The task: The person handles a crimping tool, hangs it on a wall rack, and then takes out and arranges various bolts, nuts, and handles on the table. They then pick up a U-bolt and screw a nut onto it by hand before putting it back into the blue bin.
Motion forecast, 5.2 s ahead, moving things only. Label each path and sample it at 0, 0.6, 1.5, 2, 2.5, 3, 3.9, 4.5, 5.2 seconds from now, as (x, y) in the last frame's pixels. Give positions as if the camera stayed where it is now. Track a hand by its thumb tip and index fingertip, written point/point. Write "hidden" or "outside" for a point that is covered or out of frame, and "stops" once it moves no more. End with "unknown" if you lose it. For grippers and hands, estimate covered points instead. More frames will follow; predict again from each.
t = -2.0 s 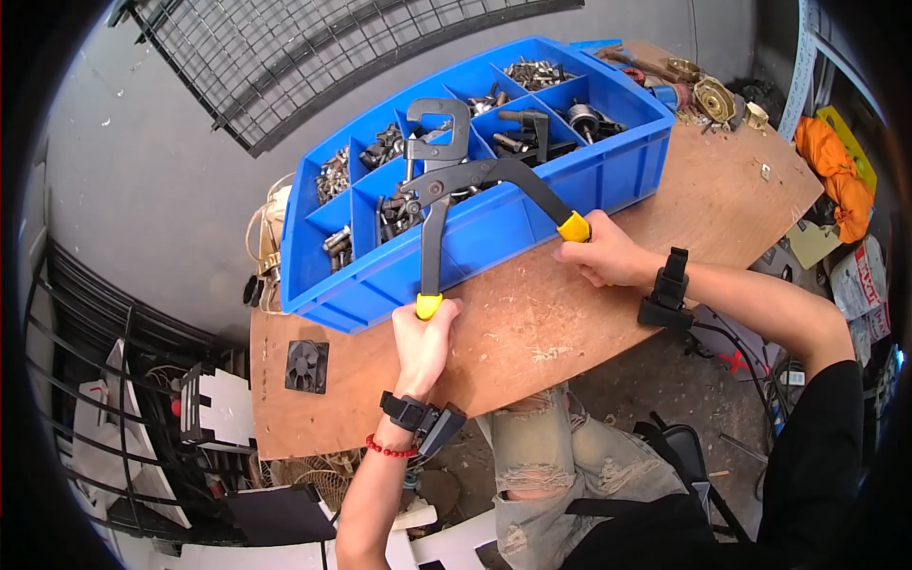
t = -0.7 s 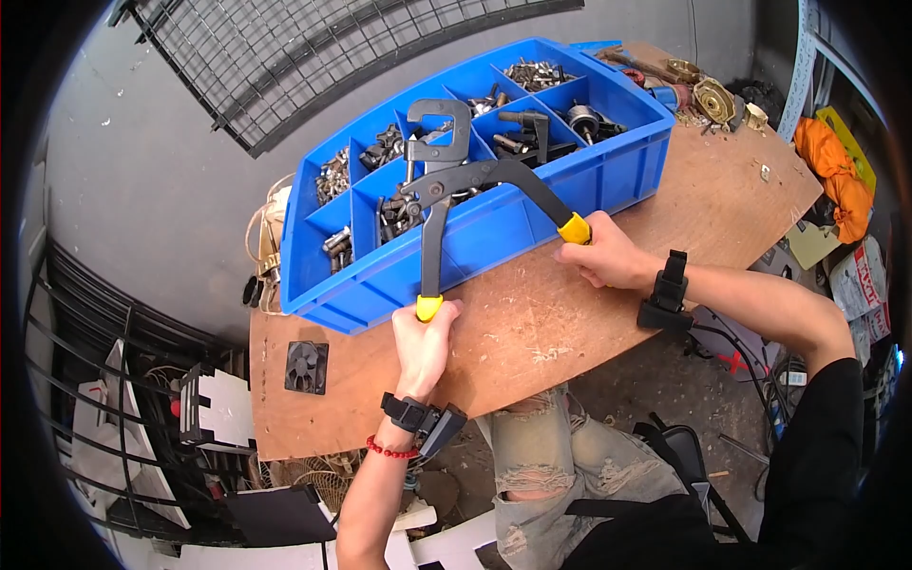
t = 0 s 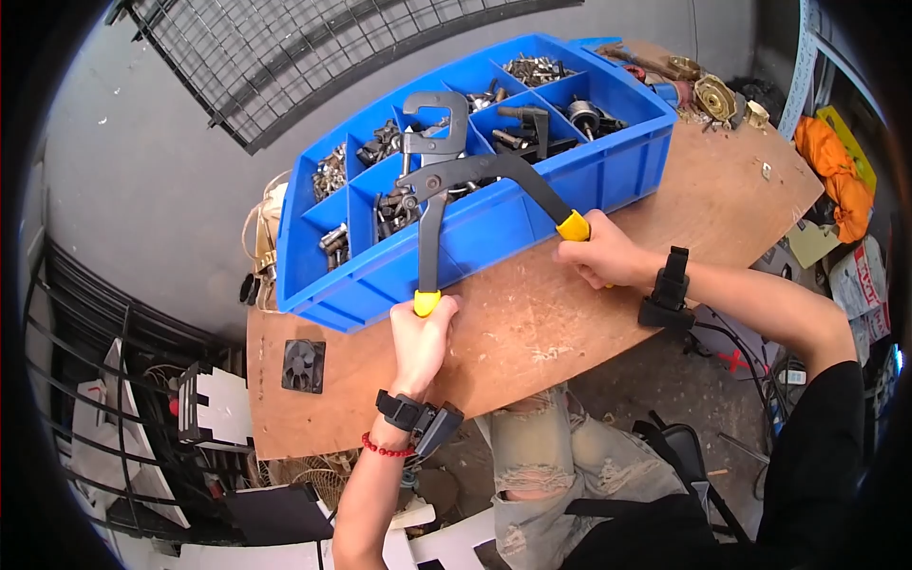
left hand: (453, 295)/(447, 320) (451, 299)/(454, 314) (450, 296)/(448, 317) (452, 296)/(447, 319) (425, 277)/(437, 326) stops

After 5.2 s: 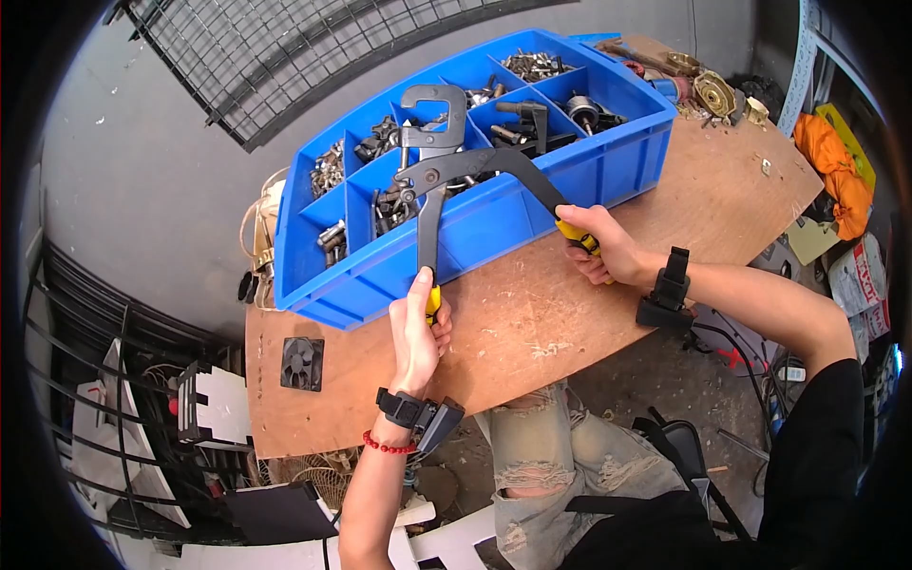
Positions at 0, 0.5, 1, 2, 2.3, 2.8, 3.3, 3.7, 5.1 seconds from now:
crimping tool with yellow grips: (445, 170) (444, 171) (443, 170) (398, 202) (371, 338) (520, 251) (499, 129) hidden hidden
left hand: (418, 268)/(436, 322) (414, 269)/(438, 323) (421, 269)/(436, 324) (429, 321)/(476, 363) (431, 395)/(507, 418) (482, 382)/(563, 437) (511, 329)/(579, 372) (541, 319)/(599, 369) unknown
right hand: (561, 207)/(593, 250) (562, 205)/(594, 250) (558, 214)/(594, 250) (541, 317)/(569, 334) (540, 395)/(542, 371) (586, 429)/(568, 396) (610, 380)/(568, 367) (659, 333)/(632, 315) unknown

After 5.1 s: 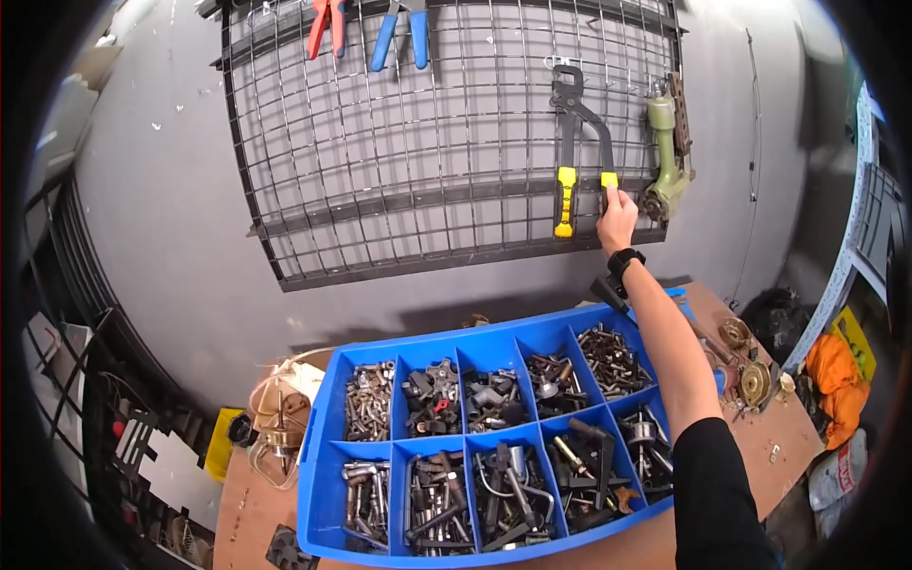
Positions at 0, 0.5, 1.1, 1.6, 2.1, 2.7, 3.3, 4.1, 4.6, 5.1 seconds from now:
black lever handle with long silver stud: (510, 534) (510, 534) (510, 534) (510, 534) (509, 538) (506, 544) outside outside outside outside
large black lever handle: (604, 442) (604, 442) (604, 442) (604, 442) (604, 442) (604, 442) (604, 442) (610, 444) outside outside

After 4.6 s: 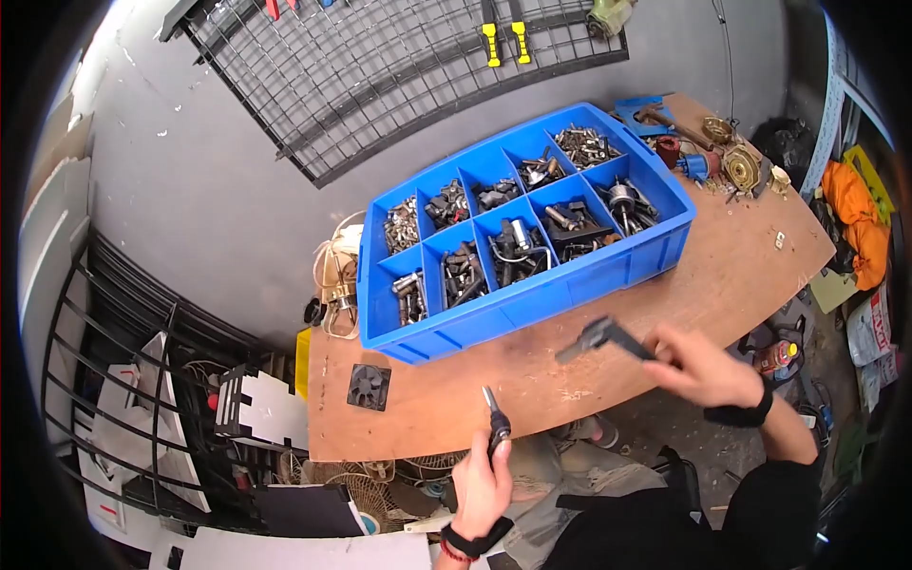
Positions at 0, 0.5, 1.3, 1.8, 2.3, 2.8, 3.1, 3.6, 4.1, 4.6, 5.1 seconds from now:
black lever handle with long silver stud: (499, 425) (520, 388) stops
large black lever handle: (601, 332) (576, 348) stops
black lever handle with short dark stud: (581, 235) (581, 235) (571, 239) (555, 219) (641, 326) (630, 342) stops
silver U-bolt: (523, 255) (523, 255) (523, 255) (523, 255) (523, 255) (523, 255) (523, 255) (516, 256) (513, 198) (466, 352) (466, 365)
left hand: (503, 443)/(495, 444) (516, 402)/(503, 399) (499, 431)/(479, 417) (500, 433)/(481, 417) (501, 430)/(483, 415) (498, 412)/(484, 390) (488, 309)/(480, 295) (496, 260)/(505, 249) (490, 192)/(487, 195) (443, 373)/(440, 376) (454, 374)/(445, 370)
right hand: (649, 374)/(654, 355) (610, 360)/(622, 350) (583, 245)/(589, 223) (580, 226)/(588, 209) (666, 338)/(679, 321) (645, 346)/(663, 327) (651, 349)/(657, 324) (652, 348)/(657, 318) (653, 348)/(657, 319) (652, 351)/(653, 321) (647, 350)/(646, 324)

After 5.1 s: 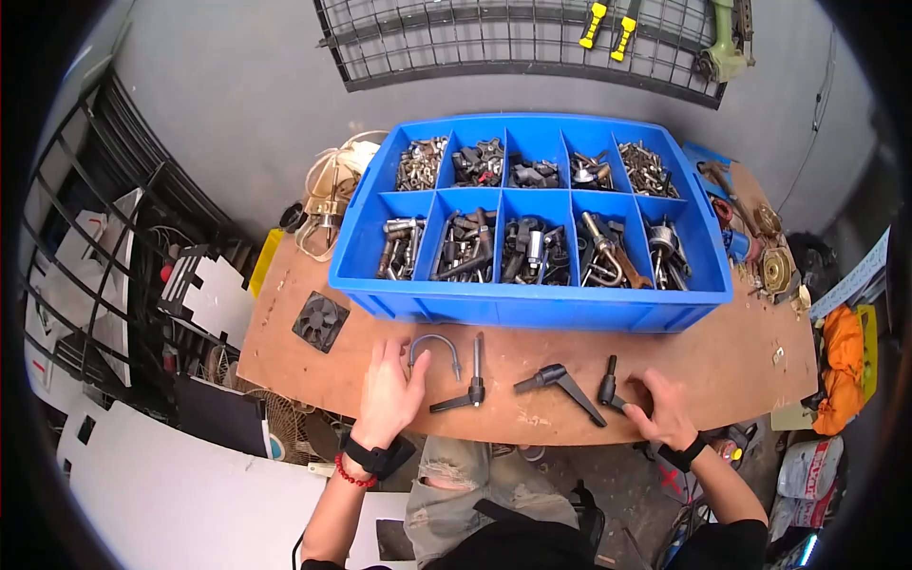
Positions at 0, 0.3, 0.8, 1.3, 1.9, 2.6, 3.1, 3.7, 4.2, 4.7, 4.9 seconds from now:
dark gray lever handle: (482, 258) (482, 258) (485, 254) (476, 228) (357, 368) (383, 360) stops
small silver bolt: hidden hidden hidden hidden hidden hidden hidden hidden (396, 179) (333, 344) (346, 350)
left hand: (419, 354)/(411, 344) (446, 298)/(440, 289) (463, 285)/(450, 263) (449, 224)/(436, 236) (346, 402)/(341, 398) (360, 392)/(355, 380) (361, 262)/(361, 250) (395, 234)/(392, 221) (392, 191)/(376, 190) (337, 356)/(322, 355) (352, 353)/(337, 347)

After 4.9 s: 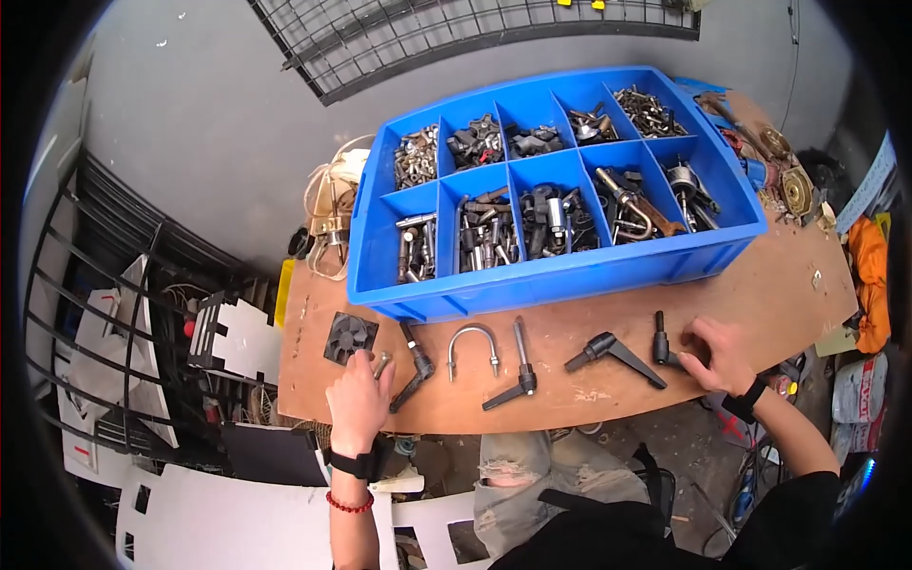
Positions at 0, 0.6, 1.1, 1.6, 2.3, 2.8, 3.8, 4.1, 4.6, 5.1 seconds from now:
brownish brass bolt: (403, 258) hidden hidden (375, 316) (395, 373) stops
left hand: (388, 367)/(371, 364) (397, 257)/(383, 255) (419, 235)/(398, 225) (358, 335)/(373, 359) (392, 415)/(379, 406) (362, 391)/(371, 399) (351, 384)/(376, 398) (355, 382)/(375, 395) stops
right hand: (684, 359)/(694, 343) (683, 361)/(693, 343) (684, 360)/(696, 343) (682, 363)/(692, 342) (683, 361)/(693, 349) (686, 358)/(695, 350) (706, 329)/(713, 324) (652, 197)/(671, 180) (615, 164)/(644, 172) (768, 339)/(763, 349)

